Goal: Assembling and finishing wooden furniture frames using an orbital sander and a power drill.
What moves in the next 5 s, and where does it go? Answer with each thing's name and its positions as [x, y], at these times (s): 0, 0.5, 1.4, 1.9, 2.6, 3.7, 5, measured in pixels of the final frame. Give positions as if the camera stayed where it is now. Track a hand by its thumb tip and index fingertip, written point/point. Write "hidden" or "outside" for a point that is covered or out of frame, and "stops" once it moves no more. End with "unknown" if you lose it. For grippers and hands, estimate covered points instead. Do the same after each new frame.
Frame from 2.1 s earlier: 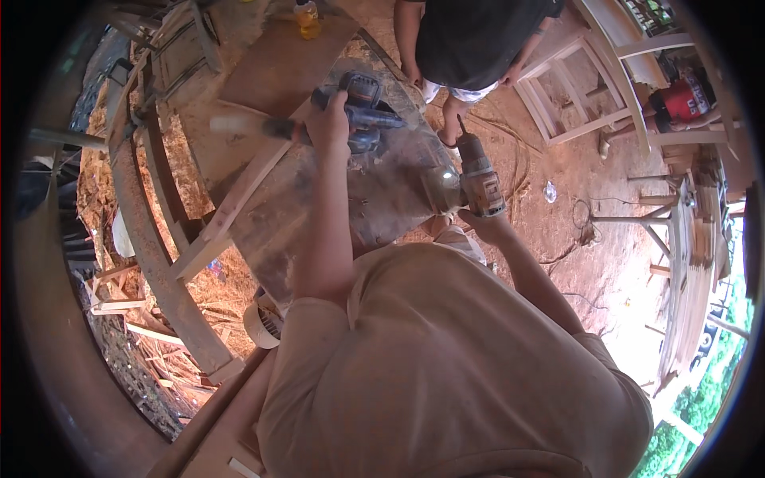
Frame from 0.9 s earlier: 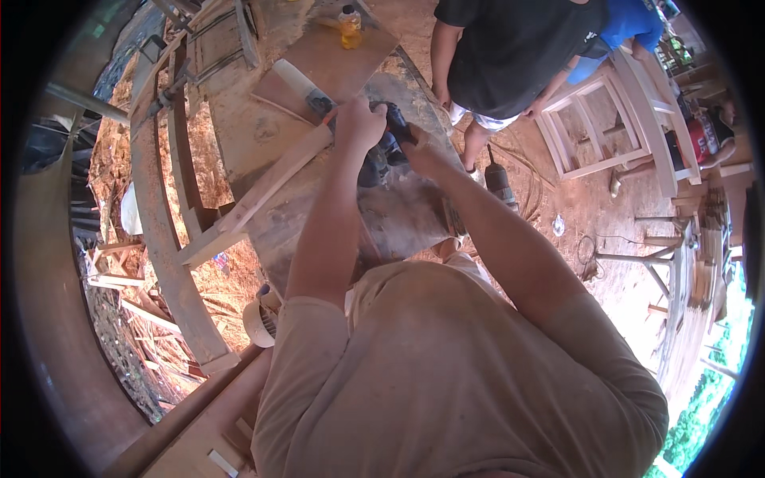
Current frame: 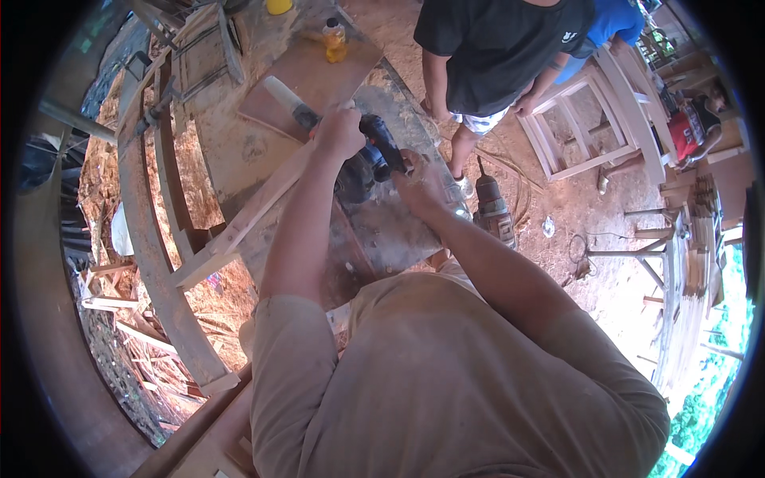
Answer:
blue electric blower: [363, 161] [362, 165] [359, 167] [356, 168] [354, 166] [347, 155] [348, 164]
blue plastic handle cover: [380, 136] [381, 143] [371, 137] [370, 139] [365, 147] [357, 138] [356, 144]
left hand: [357, 131]/[355, 118] [365, 130]/[362, 117] [352, 111]/[331, 122] [354, 110]/[335, 118] [351, 116]/[336, 116] [328, 111]/[325, 117] [329, 147]/[324, 137]
right hand: [395, 172]/[400, 150] [394, 176]/[392, 171] [376, 153]/[382, 148] [384, 151]/[394, 156] [378, 161]/[392, 164] [380, 162]/[382, 163] [379, 168]/[388, 161]

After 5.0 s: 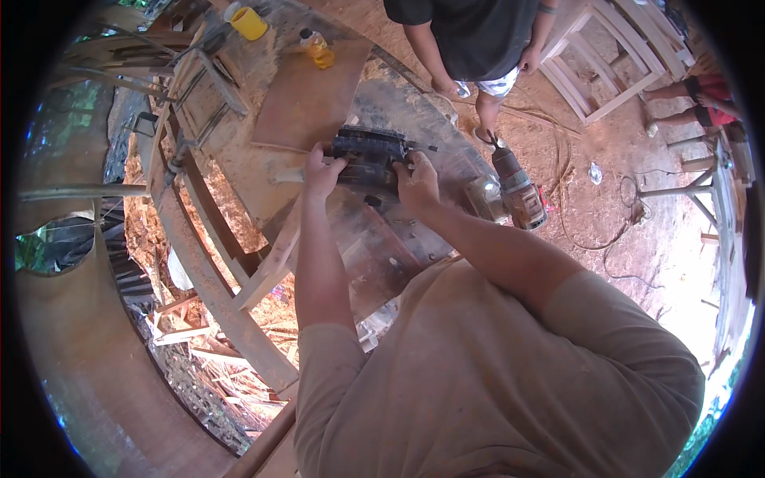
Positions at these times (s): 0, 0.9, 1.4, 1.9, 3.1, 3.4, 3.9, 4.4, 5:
blue electric blower: [367, 165] [376, 192] [383, 179] [380, 175] [376, 173] [371, 176] [369, 174] [374, 181] [375, 172]
blue plastic handle cover: [368, 143] [357, 193] [354, 196] [361, 166] [359, 191] [373, 192] [378, 203] [389, 211] [363, 237]
left hand: [344, 154]/[336, 144] [357, 191]/[344, 188] [359, 189]/[351, 177] [346, 152]/[343, 155] [349, 176]/[342, 171] [350, 185]/[348, 167] [358, 209]/[352, 182] [370, 216]/[362, 186] [368, 201]/[361, 181]
right hand: [397, 161]/[405, 151] [378, 153]/[377, 138] [379, 137]/[383, 144] [372, 116]/[378, 118] [407, 175]/[405, 156] [407, 176]/[393, 163] [403, 182]/[398, 167] [392, 180]/[398, 166] [399, 165]/[402, 154]

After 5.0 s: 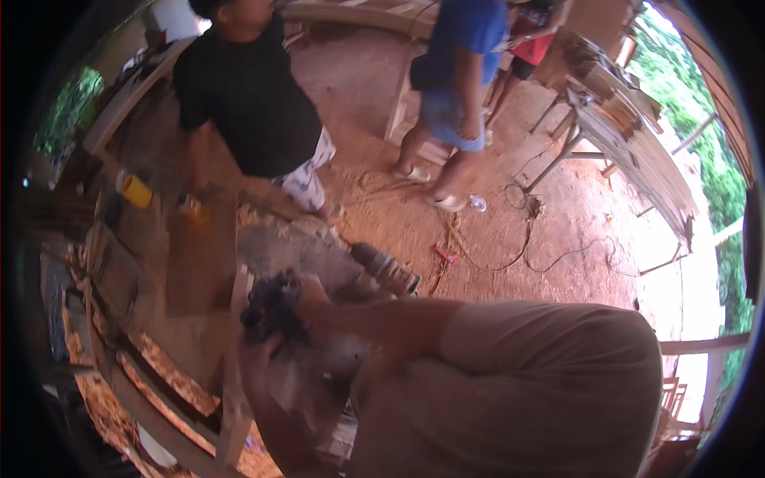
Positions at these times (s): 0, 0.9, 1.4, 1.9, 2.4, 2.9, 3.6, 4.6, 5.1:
blue electric blower: [275, 307] [274, 312] [274, 312] [274, 310] [273, 321] [307, 319] [319, 321] [324, 319] [329, 325]
cordless power drill: [386, 270] [386, 270] [386, 270] [389, 270] [397, 276] [403, 284] [398, 283] [399, 285] [392, 276]
blue plastic handle cover: [275, 363] [260, 405] [272, 370] [272, 370] [272, 370] [272, 370] [272, 370] [272, 370] hidden
left hand: [279, 333]/[268, 318] [279, 397]/[278, 395] [266, 390]/[258, 397] [229, 286]/[239, 291] [218, 277]/[234, 298] [244, 274]/[265, 296] [298, 267]/[292, 283] [292, 271]/[296, 274] [295, 278]/[301, 286]
right hand: [291, 293]/[290, 283] [316, 325]/[313, 311] [397, 337]/[385, 330] [393, 294]/[391, 280] [392, 298]/[385, 288] [388, 300]/[386, 294] [391, 311]/[385, 300] [394, 310]/[382, 299] [405, 289]/[383, 282]

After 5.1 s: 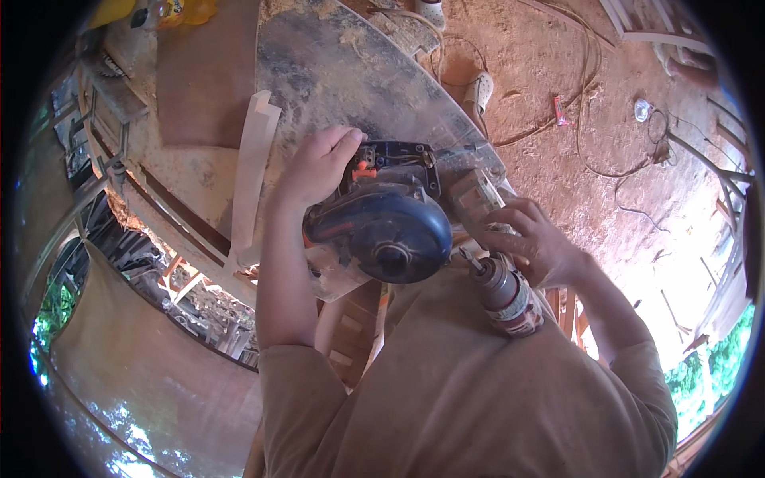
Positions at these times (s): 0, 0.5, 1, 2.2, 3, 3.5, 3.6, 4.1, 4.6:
left hand: [354, 132]/[361, 137] [350, 135]/[353, 142] [354, 135]/[358, 138] [371, 143]/[367, 138] [367, 144]/[365, 140] [284, 111]/[288, 121] [268, 112]/[275, 124] [229, 128]/[243, 138] [219, 134]/[238, 141]
right hand: [509, 248]/[491, 228] [414, 179]/[403, 163] [403, 157]/[398, 146] [401, 154]/[396, 146] [397, 155]/[395, 146] [401, 163]/[399, 153] [401, 161]/[398, 151] [390, 167]/[383, 154] [404, 168]/[394, 152]

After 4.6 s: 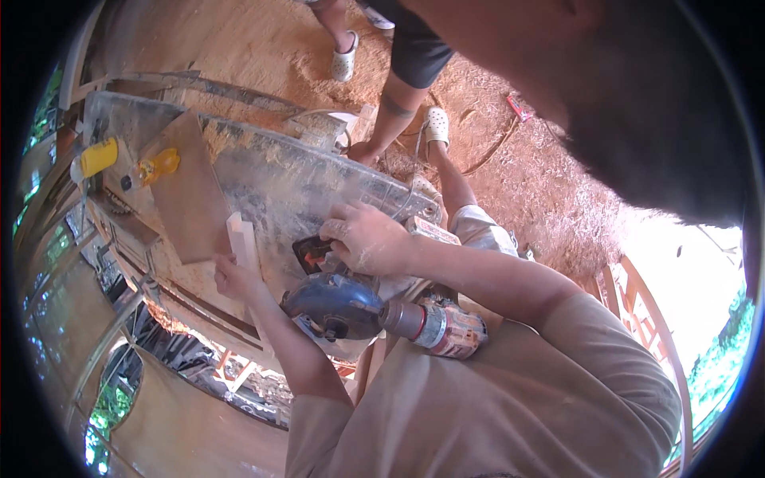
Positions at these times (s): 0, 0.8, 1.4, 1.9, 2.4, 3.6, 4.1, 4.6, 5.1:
blue electric blower: [332, 296] [327, 298] [327, 298] [327, 298] [310, 303] [339, 305] [324, 365] [325, 352] [328, 354]
cordless power drill: [435, 326] [435, 326] [435, 326] [435, 326] [437, 322] [435, 325] [439, 308] [399, 335] [372, 355]
left hand: [216, 252]/[233, 253] [213, 257]/[231, 254] [213, 254]/[228, 252] [224, 254]/[237, 248] [276, 235]/[280, 227] [305, 208]/[304, 206] [293, 228]/[291, 222] [295, 215]/[298, 221] [302, 225]/[312, 226]
right hand: [340, 244]/[330, 234] [357, 207]/[336, 201] [379, 171]/[366, 161] [482, 173]/[475, 159] [460, 289]/[438, 236] [408, 268]/[401, 256] [421, 266]/[410, 251] [429, 298]/[419, 268] [408, 312]/[404, 271]

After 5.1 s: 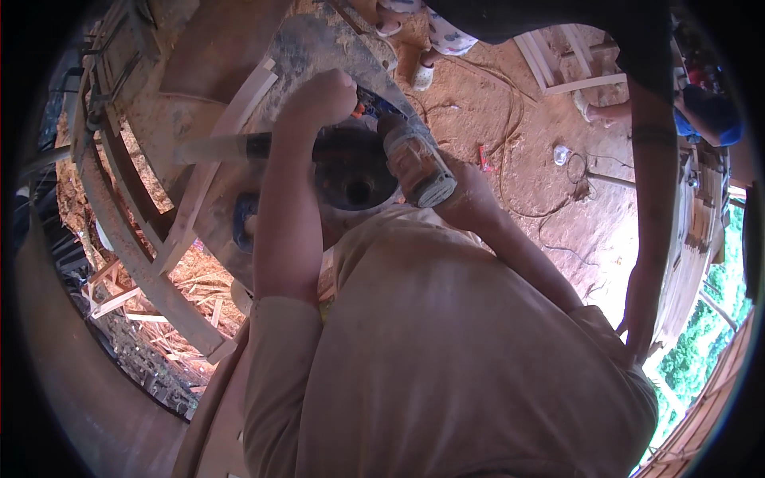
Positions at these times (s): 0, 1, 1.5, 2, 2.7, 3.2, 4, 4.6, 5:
blue electric blower: [351, 159] [349, 170] [357, 171] [357, 173] [356, 169] [354, 170] [350, 163] [328, 147] [334, 158]
cordless power drill: [416, 164] [407, 167] [410, 168] [410, 168] [408, 167] [406, 164] [420, 158] [455, 97] [450, 99]
left hand: [353, 83]/[350, 97] [369, 86]/[359, 100] [376, 86]/[364, 102] [366, 97]/[367, 99] [361, 101]/[359, 96] [358, 99]/[358, 97] [357, 103]/[355, 94] [331, 86]/[334, 82] [319, 54]/[328, 47]
right hand: [413, 189]/[421, 156] [412, 191]/[407, 164] [417, 193]/[420, 160] [414, 190]/[411, 172] [403, 197]/[401, 171] [406, 191]/[406, 165] [416, 194]/[417, 162] [438, 148]/[429, 111] [439, 154]/[427, 115]

